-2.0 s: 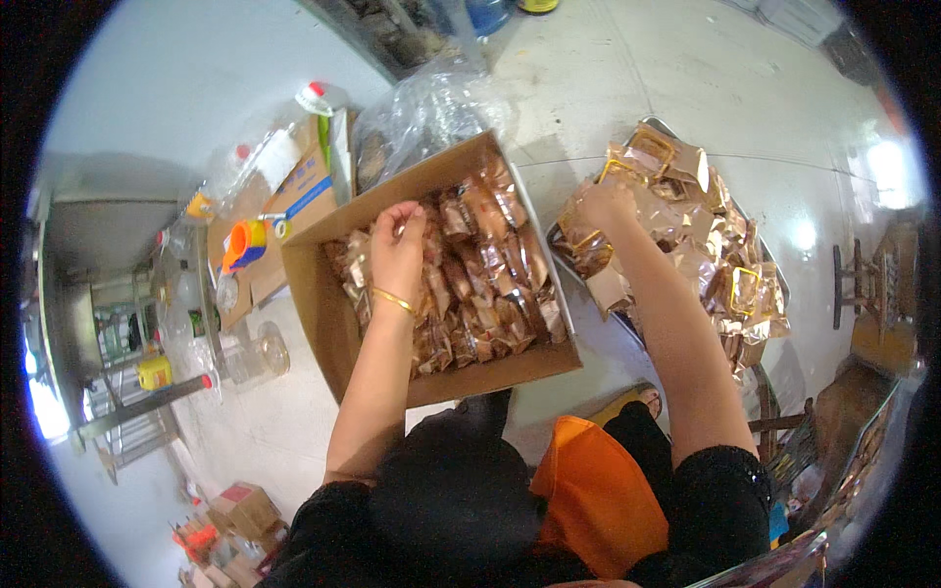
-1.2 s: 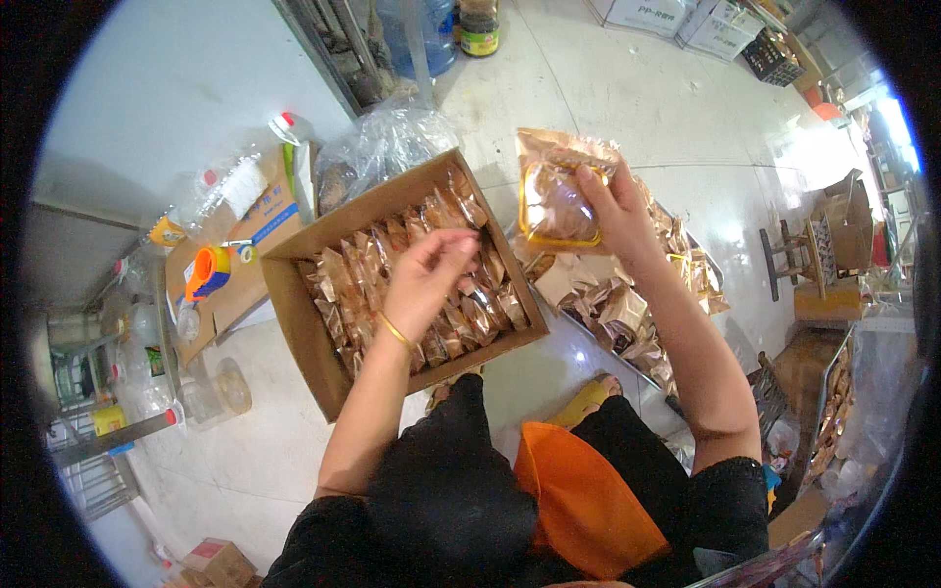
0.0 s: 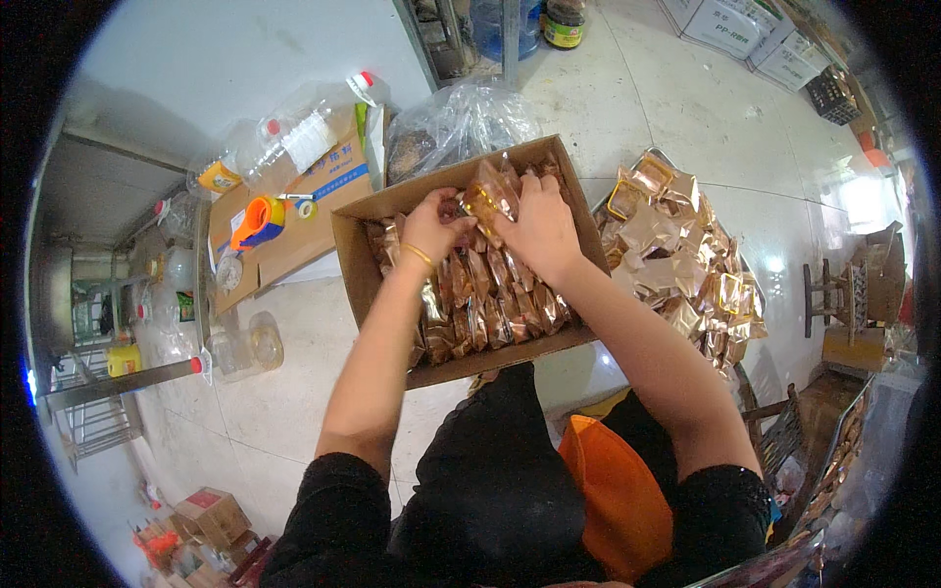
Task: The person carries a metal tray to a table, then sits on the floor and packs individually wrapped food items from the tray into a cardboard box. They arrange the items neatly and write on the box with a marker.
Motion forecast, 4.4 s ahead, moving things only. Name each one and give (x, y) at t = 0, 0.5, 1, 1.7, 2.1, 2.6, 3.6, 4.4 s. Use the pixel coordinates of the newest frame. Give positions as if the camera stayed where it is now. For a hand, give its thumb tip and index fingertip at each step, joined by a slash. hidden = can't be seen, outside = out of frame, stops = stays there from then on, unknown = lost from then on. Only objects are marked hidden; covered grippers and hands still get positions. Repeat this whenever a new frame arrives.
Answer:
gold-wrapped pastry packets: hidden hidden (641, 231) (620, 270) (638, 253) (666, 199) (463, 204) (455, 200)
left hand: (476, 234)/(460, 197) (519, 226)/(476, 194) (501, 248)/(464, 200) (468, 256)/(460, 218) (495, 224)/(492, 209) (474, 206)/(479, 207) (427, 200)/(452, 201) (462, 197)/(411, 214)
right hand: (490, 217)/(521, 197) (681, 198)/(687, 192) (629, 247)/(640, 209) (615, 294)/(608, 268) (636, 271)/(647, 239) (695, 213)/(683, 210) (473, 244)/(492, 192) (630, 227)/(631, 196)

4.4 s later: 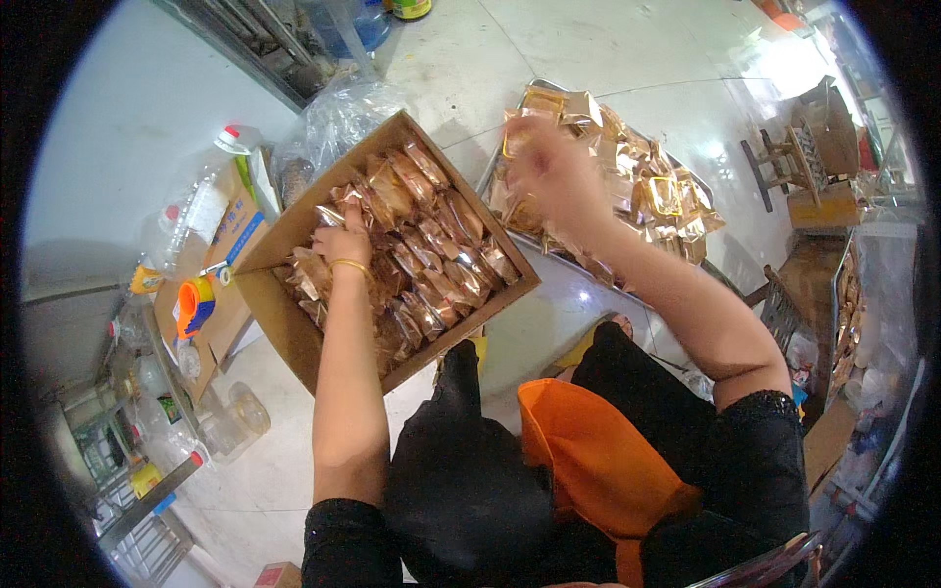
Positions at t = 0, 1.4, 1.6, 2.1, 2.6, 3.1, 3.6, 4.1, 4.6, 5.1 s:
gold-wrapped pastry packets: hidden (524, 196) (519, 207) (514, 111) (302, 253) (300, 250) (323, 230) (319, 249) stops
gold-wrapped pastry packets: hidden hidden hidden hidden hidden hidden hidden (548, 221) (574, 163) (611, 146)
left hand: (357, 202)/(320, 235) (300, 233)/(332, 226) (303, 236)/(331, 228) (294, 244)/(341, 229) (284, 260)/(321, 227) (325, 238)/(322, 233) (340, 222)/(311, 243) (300, 251)/(305, 252) (276, 257)/(300, 250) (285, 283)/(293, 282)
right hand: (519, 171)/(511, 139) (529, 229)/(523, 192) (528, 227)/(532, 195) (541, 85)/(509, 101) (301, 238)/(330, 205) (341, 278)/(333, 224) (621, 155)/(618, 135) (558, 223)/(548, 203) (565, 172)/(554, 164) (599, 178)/(617, 125)

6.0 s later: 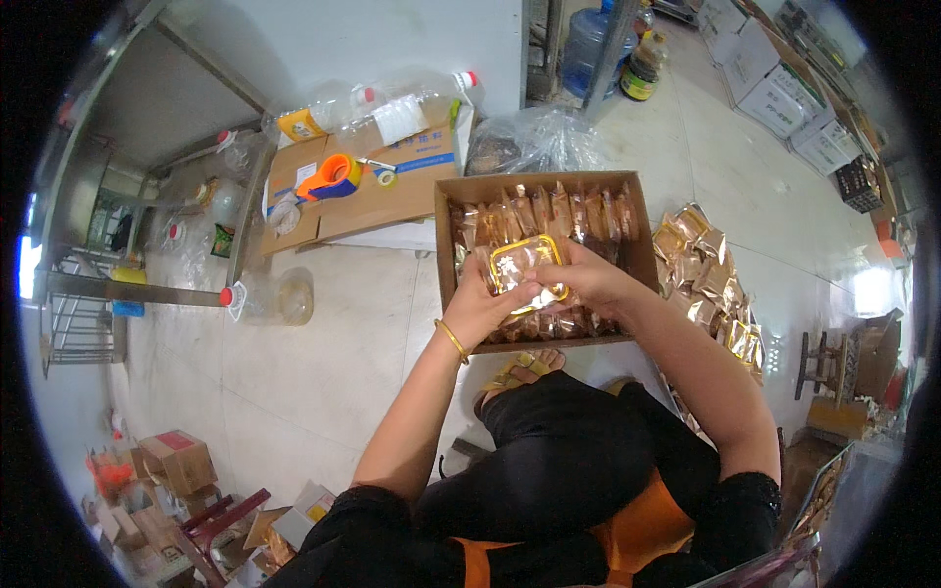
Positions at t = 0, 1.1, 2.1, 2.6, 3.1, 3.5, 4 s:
gold-wrapped pastry packets: (526, 273) (472, 210) (480, 223) hidden hidden hidden hidden
gold-wrapped pastry packet: hidden hidden (715, 192) (453, 200) (455, 205) hidden hidden
left hand: (535, 285)/(507, 255) (493, 219)/(466, 223) (490, 233)/(469, 228) (506, 241)/(501, 228) (501, 247)/(491, 236) (493, 247)/(493, 240) (487, 263)/(489, 258)
right hand: (532, 272)/(528, 255) (720, 248)/(724, 245) (722, 205)/(714, 198) (455, 223)/(472, 209) (460, 233)/(468, 202) (454, 234)/(459, 232) (759, 353)/(766, 343)

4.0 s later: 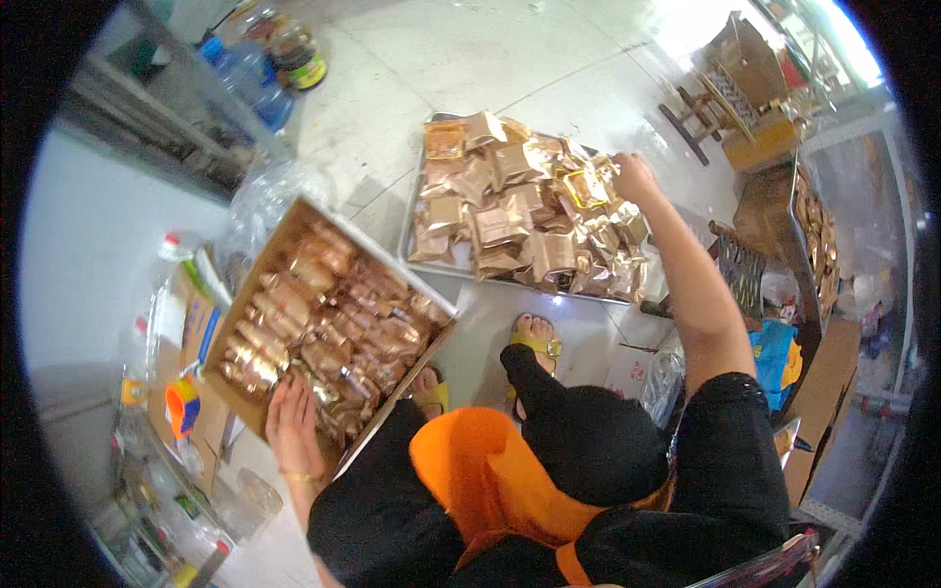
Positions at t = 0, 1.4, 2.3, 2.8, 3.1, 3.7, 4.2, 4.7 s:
gold-wrapped pastry packets: (587, 188) (608, 175) (351, 292) (375, 276) (360, 272) (359, 275) stops
gold-wrapped pastry packets: hidden hidden hidden (430, 143) (439, 142) (467, 123) (462, 135) (437, 169)
left hand: (284, 396)/(287, 383) (320, 372)/(331, 365) (351, 293)/(377, 305) (390, 287)/(362, 304) (381, 287)/(350, 304) (390, 311)/(371, 299) (386, 345)/(371, 319) (351, 355)/(331, 318)
right hand: (614, 176)/(614, 161) (602, 169)/(611, 174) (375, 323)/(354, 277) (475, 157)/(484, 148) (447, 156)/(451, 120) (468, 114)/(459, 94) (473, 143)/(467, 115) (453, 164)/(445, 162)

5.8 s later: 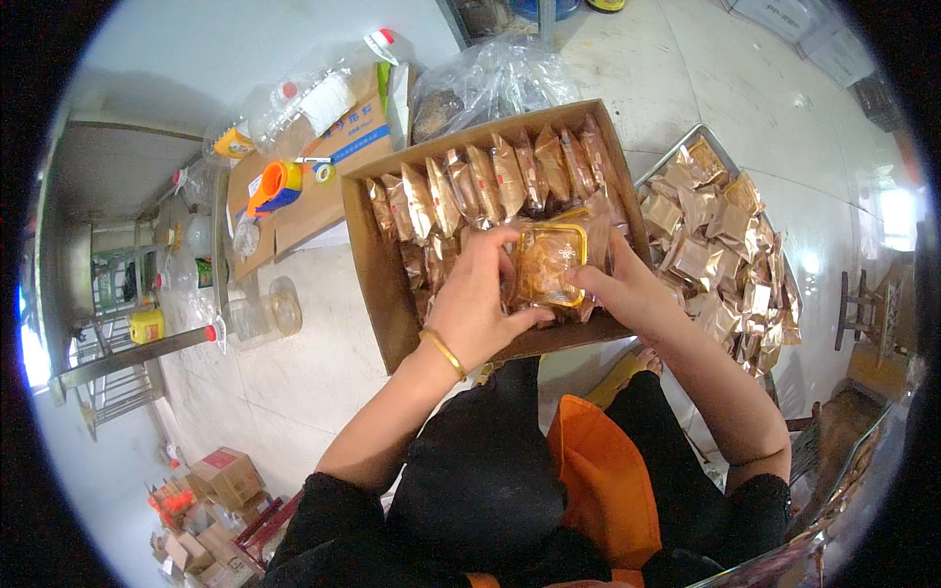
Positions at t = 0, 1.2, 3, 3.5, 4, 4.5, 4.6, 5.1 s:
gold-wrapped pastry packets: (556, 265) (546, 226) hidden hidden (553, 234) stops
gold-wrapped pastry packets: hidden hidden (677, 230) (521, 278) (486, 310) (496, 251) (494, 246) (502, 229)
left hand: (543, 313)/(510, 236) (553, 260)/(517, 229) (594, 261)/(587, 210) (449, 253)/(468, 218) (463, 296)/(448, 276) (500, 270)/(484, 250) (501, 263)/(485, 249) (508, 235)/(474, 249)
right hand: (572, 269)/(580, 224) (601, 296)/(598, 259) (716, 227)/(715, 219) (597, 232)/(559, 227) (489, 317)/(505, 265) (508, 283)/(525, 251) (513, 281)/(528, 248) (643, 246)/(635, 213)

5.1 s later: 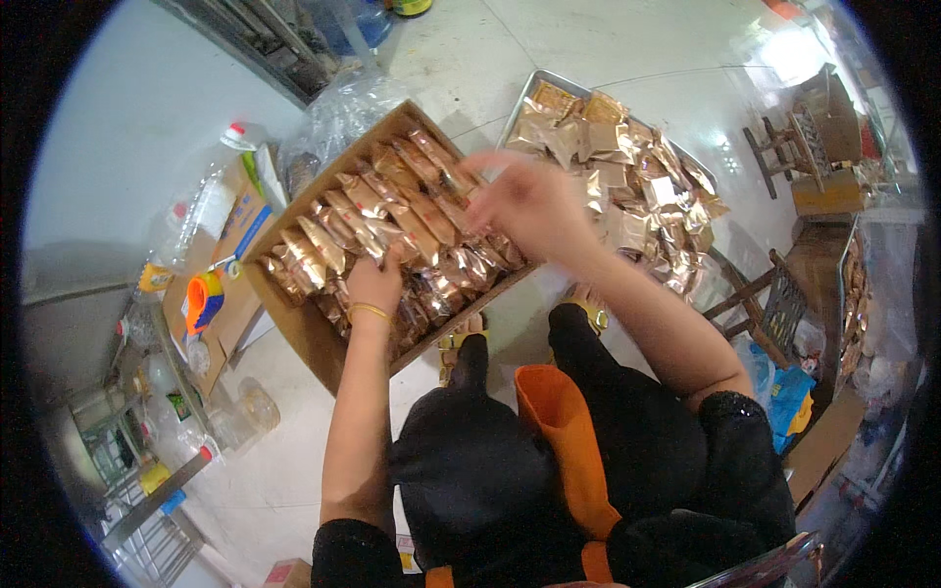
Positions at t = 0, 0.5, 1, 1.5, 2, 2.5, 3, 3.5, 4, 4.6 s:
gold-wrapped pastry packets: hidden (566, 190) (565, 219) (599, 181) (423, 243) (364, 320) (365, 281) (362, 278) (351, 268) (341, 285)
gold-wrapped pastry packet: hidden hidden hidden hidden hidden hidden hidden hidden (623, 232) (599, 224)
left hand: (398, 246)/(378, 271) (376, 259)/(372, 261) (367, 277)/(358, 272) (379, 291)/(367, 286) (428, 361)/(381, 331) (382, 334)/(347, 322) (380, 278)/(361, 277) (382, 270)/(359, 275) (372, 273)/(353, 284) (347, 309)/(312, 299)
right hand: (502, 198)/(481, 174) (574, 207)/(574, 173) (568, 247)/(564, 207) (625, 178)/(589, 169) (439, 215)/(421, 235) (338, 269)/(353, 321) (364, 266)/(373, 296) (502, 165)/(479, 196) (666, 208)/(668, 203) (614, 241)/(622, 207)

